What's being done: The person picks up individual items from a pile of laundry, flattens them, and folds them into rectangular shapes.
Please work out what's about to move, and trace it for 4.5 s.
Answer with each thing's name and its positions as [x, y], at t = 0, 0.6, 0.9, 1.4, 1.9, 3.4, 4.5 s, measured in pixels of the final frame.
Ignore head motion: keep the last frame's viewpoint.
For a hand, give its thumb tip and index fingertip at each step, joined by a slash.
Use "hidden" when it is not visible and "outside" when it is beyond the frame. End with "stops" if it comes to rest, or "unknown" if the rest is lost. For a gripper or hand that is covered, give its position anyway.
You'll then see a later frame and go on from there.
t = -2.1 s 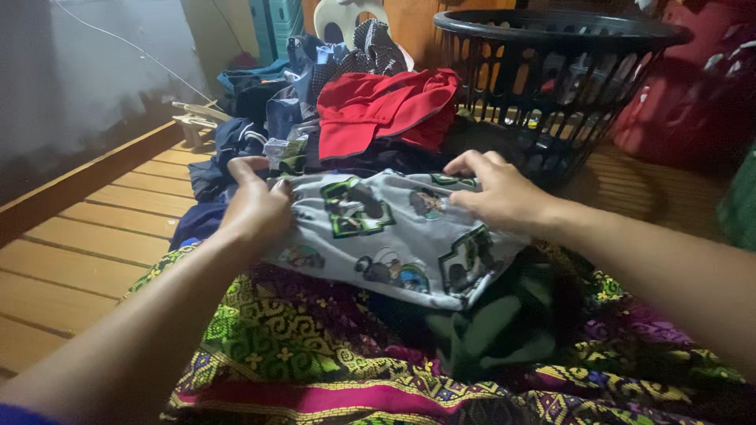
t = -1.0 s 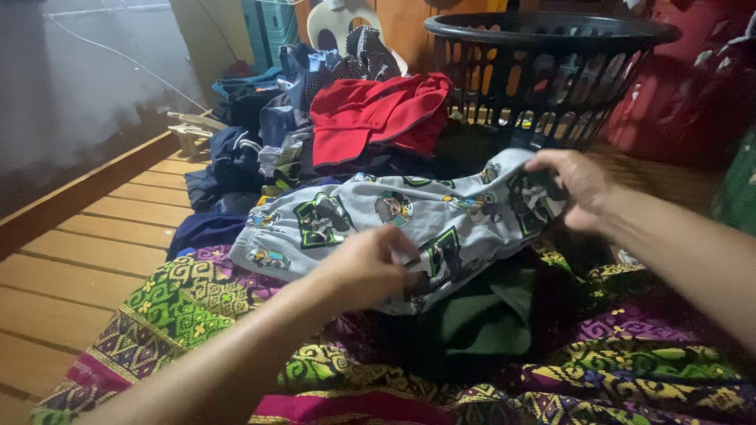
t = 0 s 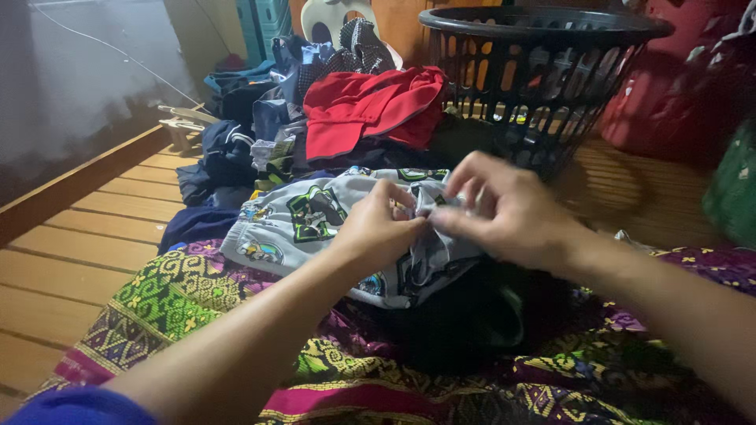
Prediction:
gray cartoon-print pants: [390, 260] [384, 242] [386, 242] [381, 247] [383, 245] [390, 251] [384, 238]
left hand: [424, 223]/[406, 203] [418, 154]/[409, 159] [400, 155]/[403, 165] [408, 216]/[408, 194] [413, 182]/[420, 184] [455, 198]/[440, 152] [412, 166]/[414, 164]
right hand: [446, 224]/[458, 196] [467, 214]/[464, 199] [468, 208]/[464, 197] [496, 233]/[512, 216] [501, 196]/[493, 177] [487, 168]/[474, 176] [476, 193]/[485, 195]

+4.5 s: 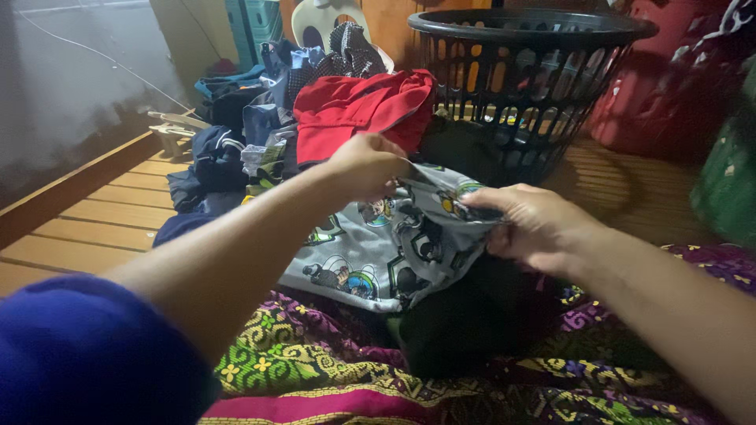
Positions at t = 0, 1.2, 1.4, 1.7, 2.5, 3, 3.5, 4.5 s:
left hand: [405, 167]/[407, 166] [409, 148]/[414, 152] [418, 150]/[420, 155] [453, 176]/[453, 172] [407, 231]/[414, 199] [391, 223]/[411, 191] [390, 223]/[387, 207] [388, 206]/[395, 211]
right hand: [467, 193]/[476, 195] [531, 190]/[524, 183] [512, 200]/[496, 192] [505, 215]/[506, 216] [471, 251]/[456, 230] [432, 284]/[449, 272] [432, 304]/[448, 295] [500, 200]/[477, 212]

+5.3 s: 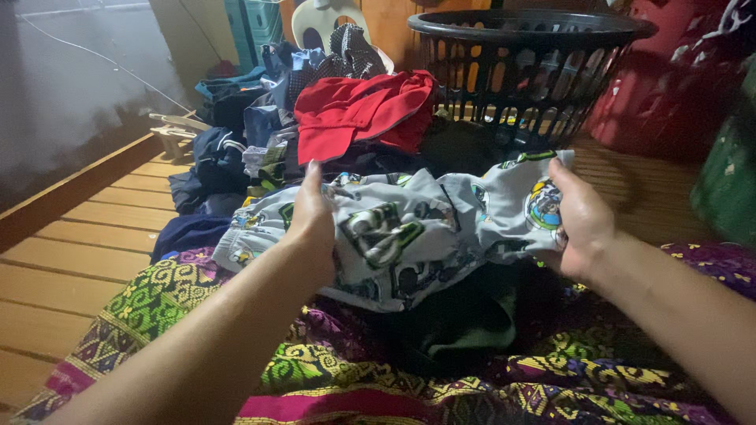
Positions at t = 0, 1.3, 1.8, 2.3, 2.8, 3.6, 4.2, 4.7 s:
gray cartoon-print pants: [396, 236] [371, 237] [372, 242] [367, 245] [360, 242] [380, 242] [348, 229] [376, 240]
left hand: [331, 174]/[374, 199] [329, 226]/[323, 182] [338, 234]/[328, 197] [342, 229]/[312, 180] [323, 218]/[295, 207] [370, 213]/[370, 192] [443, 145]/[477, 189] [360, 189]/[369, 201]
right hand: [551, 160]/[513, 172] [455, 242]/[456, 214] [423, 186]/[420, 168] [439, 179]/[450, 161] [446, 279]/[441, 259] [463, 255]/[486, 230] [452, 205]/[431, 191] [473, 266]/[476, 243]

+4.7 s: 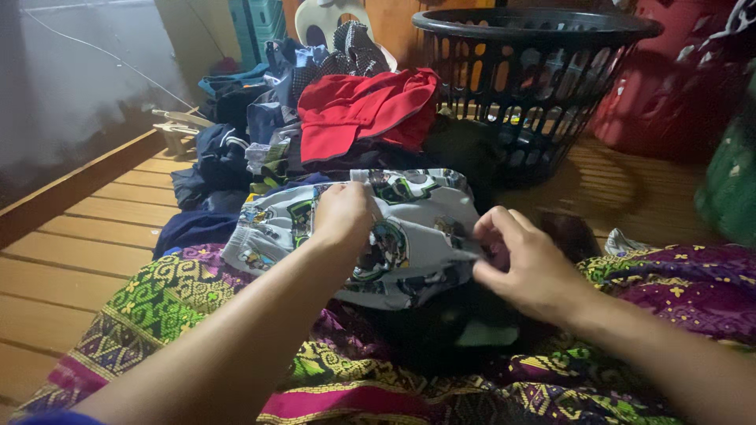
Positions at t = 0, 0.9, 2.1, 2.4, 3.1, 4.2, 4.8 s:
gray cartoon-print pants: [378, 238] [358, 242] [387, 238] [385, 247] [394, 250] [383, 236] [395, 244]
left hand: [362, 186]/[371, 198] [341, 211]/[299, 207] [393, 184]/[401, 186] [444, 217]/[409, 197] [421, 225]/[388, 150] [442, 247]/[430, 217] [441, 199]/[440, 204]
right hand: [475, 265]/[479, 242] [451, 217]/[467, 210] [429, 272]/[448, 281] [454, 300]/[461, 286] [508, 198]/[500, 204] [501, 205]/[470, 221] [499, 189]/[468, 202]

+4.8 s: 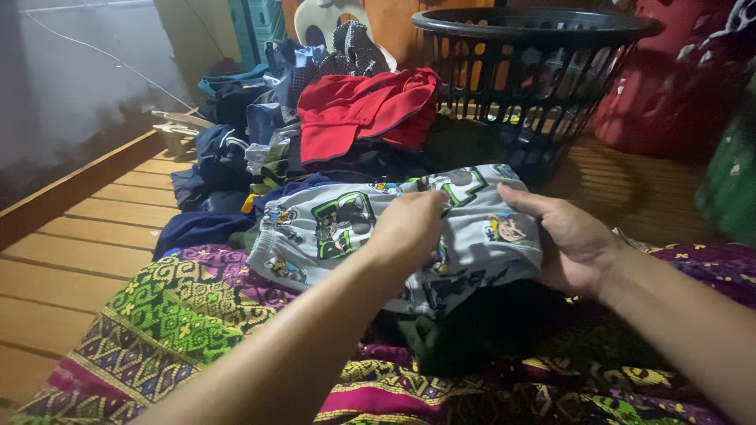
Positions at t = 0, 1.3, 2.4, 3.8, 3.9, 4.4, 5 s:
gray cartoon-print pants: [396, 242] [316, 246] [428, 265] [416, 262] [415, 262] [423, 259] [426, 262]
left hand: [441, 197]/[441, 202] [301, 216]/[262, 236] [358, 193]/[360, 218] [385, 338]/[341, 261] [380, 340]/[339, 261] [384, 301]/[335, 257] [345, 220]/[307, 208]
right hand: [500, 186]/[469, 199] [356, 271]/[344, 240] [478, 207]/[484, 205] [494, 301]/[505, 303] [494, 297]/[508, 300] [516, 280]/[521, 278] [470, 195]/[469, 205]

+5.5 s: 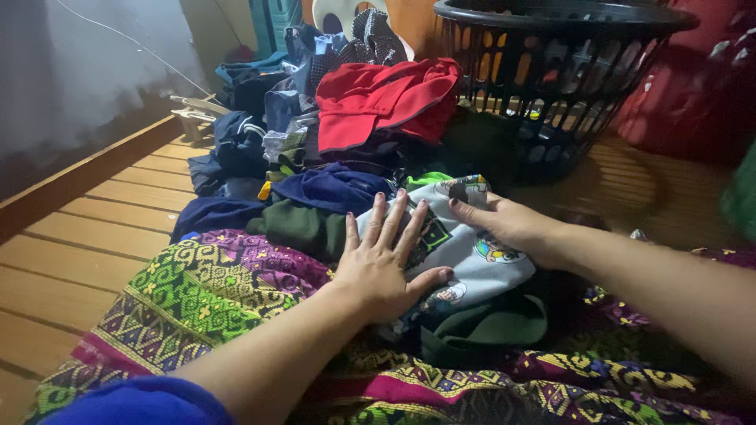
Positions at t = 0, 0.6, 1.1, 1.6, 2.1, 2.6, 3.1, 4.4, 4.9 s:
gray cartoon-print pants: [449, 250] [439, 259] [437, 256] [329, 229] [254, 282] [212, 301] [209, 275] stops
dark green garment with neon trim: [487, 323] [487, 323] [487, 323] [487, 323] [487, 323] [487, 323] [487, 323] [466, 270] [445, 273]
left hand: [448, 275]/[420, 200] [417, 243]/[393, 208] [422, 241]/[412, 213] [296, 151]/[303, 178] [222, 215]/[240, 238] [231, 232]/[229, 184] [203, 271]/[186, 230] [374, 272]/[375, 208] [388, 210]/[394, 164]
right hand: [456, 203]/[446, 207] [456, 230]/[445, 212] [468, 225]/[455, 215] [381, 163]/[360, 196] [306, 223]/[299, 239] [240, 249]/[229, 186] [219, 312]/[197, 247] [445, 198]/[452, 194] [459, 196]/[460, 209]

